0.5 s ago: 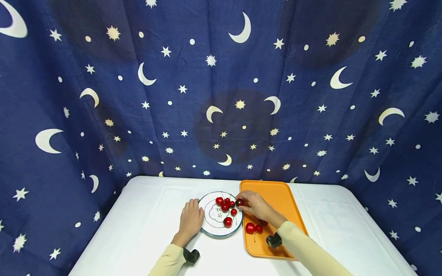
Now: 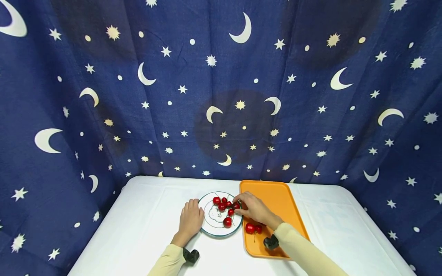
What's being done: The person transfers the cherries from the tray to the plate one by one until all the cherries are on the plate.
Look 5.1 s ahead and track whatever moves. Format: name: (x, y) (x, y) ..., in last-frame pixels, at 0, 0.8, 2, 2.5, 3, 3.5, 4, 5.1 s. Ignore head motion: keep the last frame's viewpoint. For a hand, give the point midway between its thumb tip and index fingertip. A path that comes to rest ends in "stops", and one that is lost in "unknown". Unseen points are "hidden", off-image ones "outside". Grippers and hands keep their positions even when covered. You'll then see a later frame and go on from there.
large bright red cherry: (250, 228) (250, 228) (250, 224) (252, 214) (248, 208) (241, 211) (238, 213) (233, 216)
right hand: (242, 208) (255, 210) (258, 226) (259, 214) (253, 211) (247, 213) (248, 212) (272, 221)

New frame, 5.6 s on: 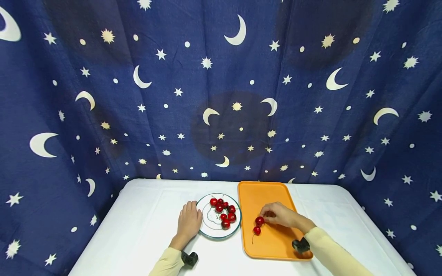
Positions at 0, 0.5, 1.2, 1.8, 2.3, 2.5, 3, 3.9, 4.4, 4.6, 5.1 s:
deep red cherry: (259, 221) (251, 209) (239, 207) (234, 207) stops
small red cherry with stem: (256, 230) (256, 230) (256, 230) (256, 230) (256, 230) (256, 230) (256, 230) (255, 220) (254, 210) (251, 209) (245, 209)
right hand: (269, 221) (263, 209) (251, 207) (247, 208) (251, 212) (256, 217) (261, 228) (260, 223) (260, 214) (257, 212) (252, 211)

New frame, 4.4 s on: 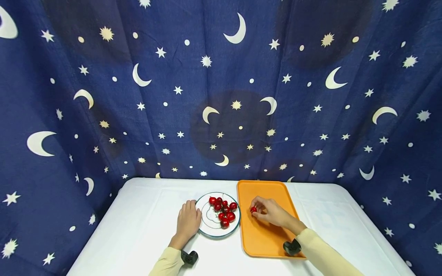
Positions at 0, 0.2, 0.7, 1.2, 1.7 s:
small red cherry with stem: (253, 209) (251, 208) (245, 208) (240, 210) (235, 212)
right hand: (260, 213) (257, 211) (251, 210) (247, 211) (245, 212)

